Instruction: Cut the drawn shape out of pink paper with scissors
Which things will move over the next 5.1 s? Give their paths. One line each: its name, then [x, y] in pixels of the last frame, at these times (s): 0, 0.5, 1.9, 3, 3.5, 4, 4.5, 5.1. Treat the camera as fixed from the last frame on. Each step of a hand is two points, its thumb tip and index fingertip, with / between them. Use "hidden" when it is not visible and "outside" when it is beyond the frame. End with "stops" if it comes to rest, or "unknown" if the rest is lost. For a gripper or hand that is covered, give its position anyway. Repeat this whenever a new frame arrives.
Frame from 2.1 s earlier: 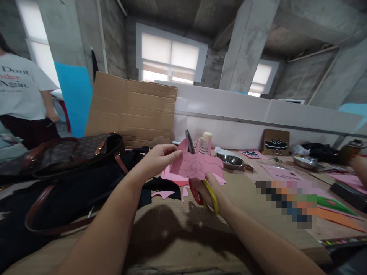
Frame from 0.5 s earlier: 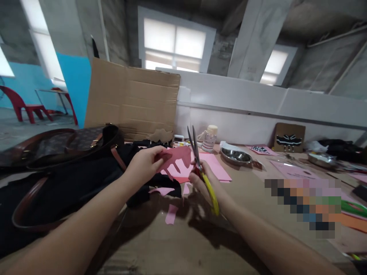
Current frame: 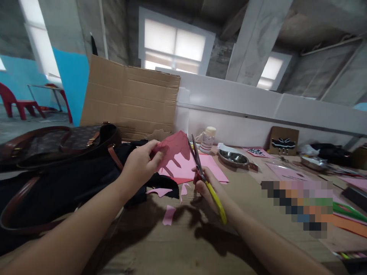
pink paper with drawn shape: [173, 147] [168, 139] [172, 142] [173, 142] [172, 142] [172, 142] [170, 142] [169, 142]
left hand: [167, 148]/[164, 154] [162, 143]/[160, 146] [166, 146]/[164, 148] [166, 147]/[164, 149] [166, 146]/[164, 150] [165, 146]/[163, 151] [167, 143]/[163, 149] [164, 141]/[160, 147]
right hand: [195, 179]/[193, 172] [194, 182]/[192, 176] [195, 182]/[192, 175] [196, 183]/[192, 174] [196, 182]/[192, 175] [196, 181]/[193, 176] [193, 184]/[192, 179] [193, 186]/[191, 183]

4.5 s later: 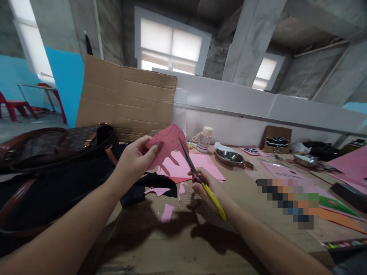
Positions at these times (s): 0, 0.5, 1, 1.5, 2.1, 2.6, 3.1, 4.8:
right hand: [191, 183]/[189, 177] [191, 184]/[189, 182] [189, 185]/[188, 181] [189, 187]/[188, 184] [187, 188]/[187, 184] [186, 188]/[187, 185] [187, 190]/[188, 186] [186, 192]/[190, 187]

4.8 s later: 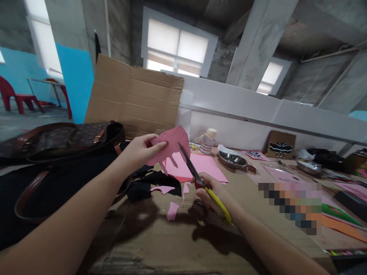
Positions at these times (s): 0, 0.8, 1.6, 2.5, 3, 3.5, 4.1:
pink paper with drawn shape: [173, 143] [171, 145] [177, 169] stops
left hand: [171, 143]/[166, 146] [173, 149]/[168, 145] [185, 157]/[181, 162] [186, 155]/[183, 159] stops
right hand: [193, 191]/[196, 186] [193, 192]/[192, 187] [201, 190]/[191, 181] [201, 192]/[189, 177] stops

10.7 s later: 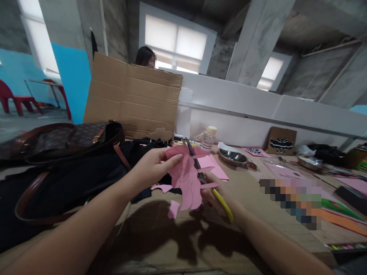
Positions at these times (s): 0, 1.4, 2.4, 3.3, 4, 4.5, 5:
pink paper with drawn shape: [187, 174] [185, 172] [176, 168] [170, 164] [166, 163] [165, 162] [164, 159]
left hand: [184, 157]/[179, 170] [184, 156]/[180, 167] [180, 152]/[177, 159] [178, 149]/[170, 159] [174, 147]/[167, 156] [173, 147]/[166, 156] [172, 145]/[166, 153]

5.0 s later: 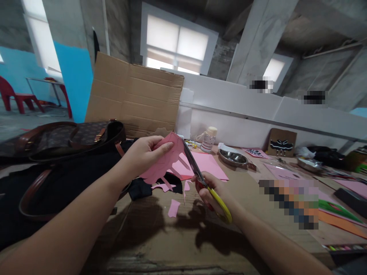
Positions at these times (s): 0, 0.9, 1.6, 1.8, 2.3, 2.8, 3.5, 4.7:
pink paper with drawn shape: [165, 158] [169, 165] [169, 166] [168, 164] [167, 163] [171, 159] [168, 164] [167, 165]
left hand: [173, 145]/[167, 153] [179, 155]/[166, 164] [179, 155]/[171, 164] [178, 154]/[167, 163] [177, 153]/[164, 162] [175, 152]/[168, 158] [177, 155]/[169, 162] [176, 155]/[167, 162]

